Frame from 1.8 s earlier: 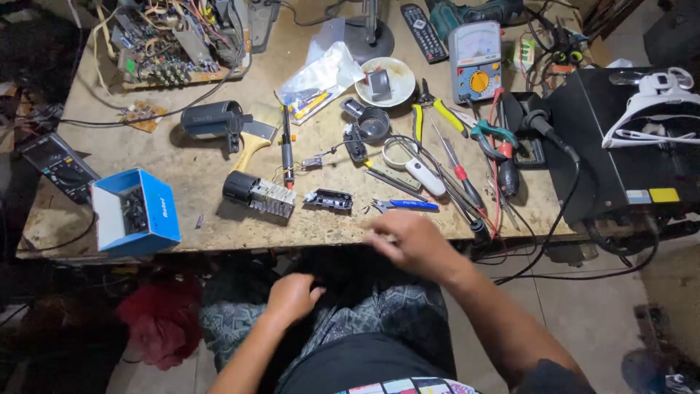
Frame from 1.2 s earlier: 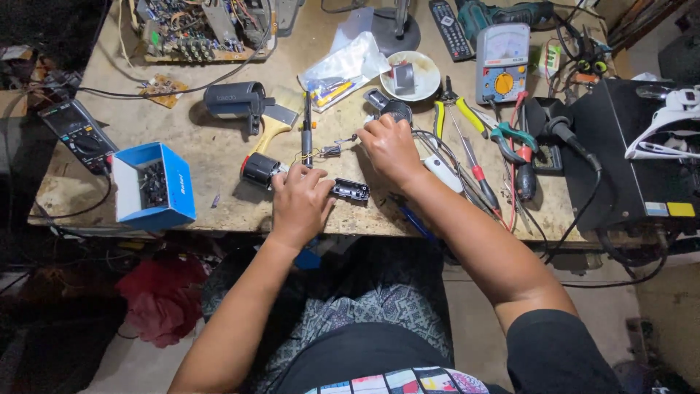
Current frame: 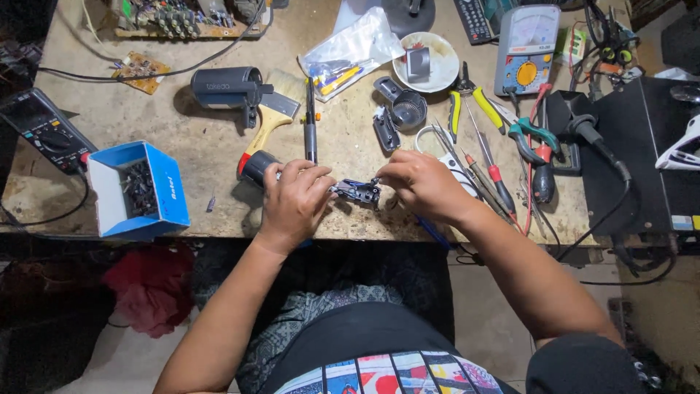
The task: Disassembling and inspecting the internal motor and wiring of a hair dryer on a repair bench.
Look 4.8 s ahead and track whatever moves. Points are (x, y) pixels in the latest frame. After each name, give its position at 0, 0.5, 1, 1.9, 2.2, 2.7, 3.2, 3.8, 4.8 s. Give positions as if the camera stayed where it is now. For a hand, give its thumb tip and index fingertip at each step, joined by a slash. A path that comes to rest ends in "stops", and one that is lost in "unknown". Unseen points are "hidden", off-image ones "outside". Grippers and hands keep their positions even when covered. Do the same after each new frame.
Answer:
open black hair dryer handle half: (358, 193) (359, 194) (364, 193) (357, 190) (349, 188) stops
left hand: (335, 192)/(331, 183) (343, 190)/(342, 186) (346, 185)/(344, 185) (341, 200)/(343, 192) (327, 196)/(334, 184) (338, 200)/(340, 178) stops
right hand: (381, 179)/(381, 181) (382, 183)/(382, 183) (375, 201)/(367, 181) (361, 205)/(358, 190) (358, 202)/(360, 189) (354, 195)/(357, 180) (359, 197)/(358, 186) stops

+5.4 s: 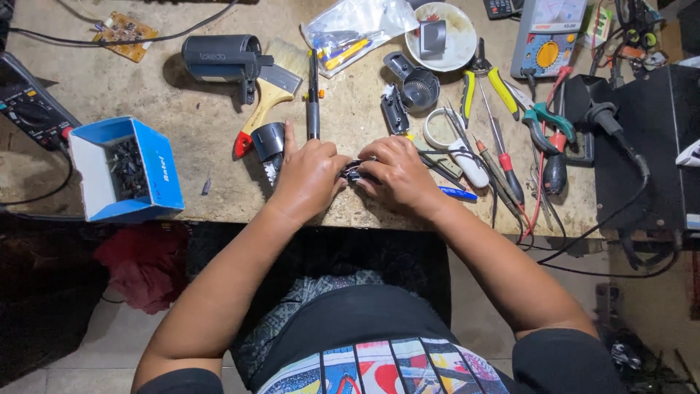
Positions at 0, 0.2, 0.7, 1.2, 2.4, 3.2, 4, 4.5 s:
open black hair dryer handle half: (352, 172) (352, 171) (353, 172) (353, 173) (351, 172) (365, 169) stops
left hand: (343, 183)/(346, 163) (342, 182)/(346, 164) (343, 184)/(347, 165) (342, 183)/(348, 165) (338, 170)/(340, 168) (354, 177)/(343, 172) (353, 173)/(349, 176) (348, 171)/(347, 177)
right hand: (362, 180)/(363, 170) (362, 182)/(364, 171) (360, 183)/(363, 173) (361, 182)/(362, 174) (361, 182)/(360, 169) (365, 185)/(364, 153) (379, 164)/(378, 161) (378, 170)/(376, 164)

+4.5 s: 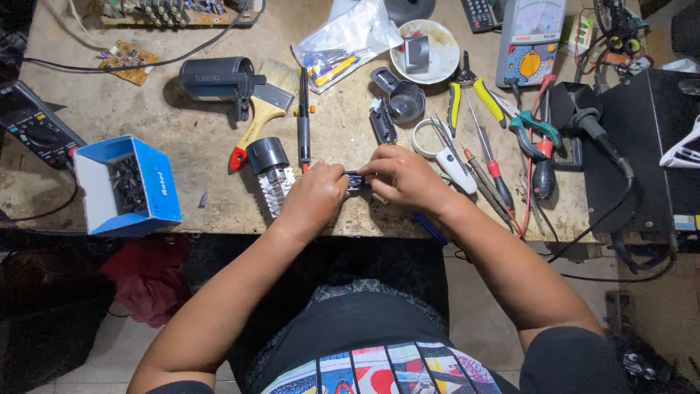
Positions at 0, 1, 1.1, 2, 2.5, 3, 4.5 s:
right hand: (367, 180)/(365, 175) (355, 175)/(357, 170) (355, 176)/(358, 171) (369, 173)/(370, 174) (361, 173)/(364, 175) (374, 178)/(365, 178) (388, 191)/(387, 187)

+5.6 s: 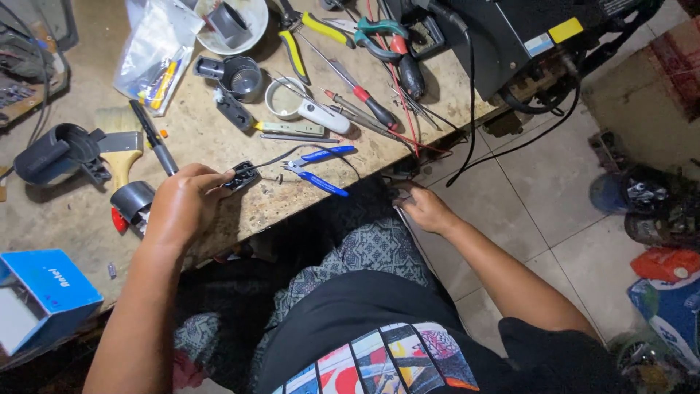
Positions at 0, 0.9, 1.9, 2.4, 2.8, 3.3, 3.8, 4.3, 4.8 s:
black power cord with ribbed strain relief: (400, 197) (358, 194) (429, 131) (366, 182) (347, 140) (351, 108) (340, 164) (310, 152) (272, 153)
right hand: (403, 202)/(401, 195) (357, 212)/(352, 187) (415, 147)/(418, 123) (376, 188)/(362, 184) (353, 153)/(348, 143) (368, 118)/(356, 106) (347, 186)/(343, 160) (317, 168)/(324, 174) (282, 164)/(279, 148)

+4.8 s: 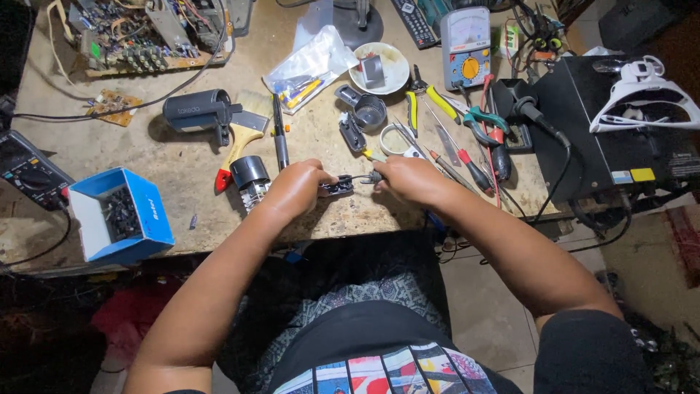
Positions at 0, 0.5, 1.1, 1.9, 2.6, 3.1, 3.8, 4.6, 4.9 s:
black power cord with ribbed strain relief: (375, 177) (356, 179) (354, 180) (356, 176) (356, 174) hidden hidden hidden hidden
left hand: (329, 194)/(334, 187) (329, 195)/(333, 189) (327, 192)/(332, 188) (316, 190)/(330, 187) (325, 194)/(330, 184) (328, 193)/(329, 188) (327, 194)/(331, 188) (327, 194)/(332, 187) (325, 197)/(323, 175)
right hand: (381, 189)/(380, 176) (360, 183)/(358, 176) (357, 184)/(353, 177) (355, 181)/(368, 181) (359, 189)/(355, 177) (345, 182)/(344, 174) (345, 182)/(344, 179) (336, 183)/(337, 176) (337, 185)/(337, 178)

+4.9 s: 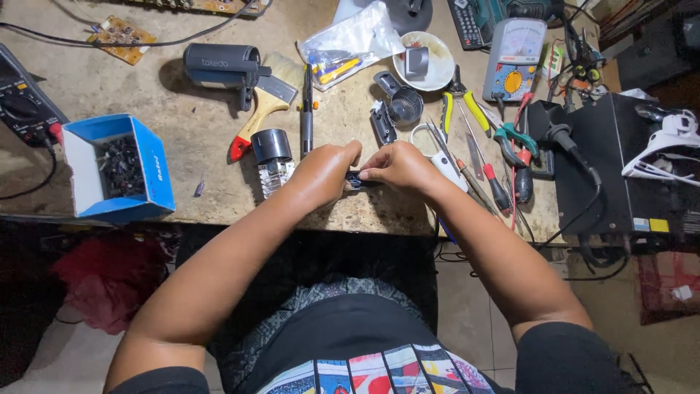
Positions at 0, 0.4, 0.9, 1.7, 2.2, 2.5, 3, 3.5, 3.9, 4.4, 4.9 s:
open black hair dryer handle half: (355, 181) (358, 182) (362, 183) (352, 189) (348, 188) (351, 193) (346, 192) (347, 193) (345, 193) (346, 193) (364, 197)
dark grey hair dryer handle cover: (383, 124) (383, 124) (384, 123) (374, 152) (372, 180) (359, 187) (351, 184) (350, 186) (350, 186) (350, 185) (366, 189)
left hand: (348, 188)/(351, 165) (349, 188)/(350, 166) (349, 188)/(352, 173) (333, 192)/(338, 174) (328, 184)/(338, 177) (334, 180)/(337, 173) (332, 175)/(338, 173) (333, 179)/(336, 174) (332, 178)/(336, 175) (331, 175)/(337, 171) (345, 190)/(354, 178)
right hand: (361, 177)/(361, 169) (362, 176)/(361, 168) (391, 142)/(398, 129) (385, 162)/(383, 139) (373, 195)/(383, 172) (362, 200)/(374, 178) (358, 202)/(367, 180) (355, 201)/(365, 179) (358, 203)/(367, 182) (363, 209)/(364, 184) (380, 207)/(382, 169)

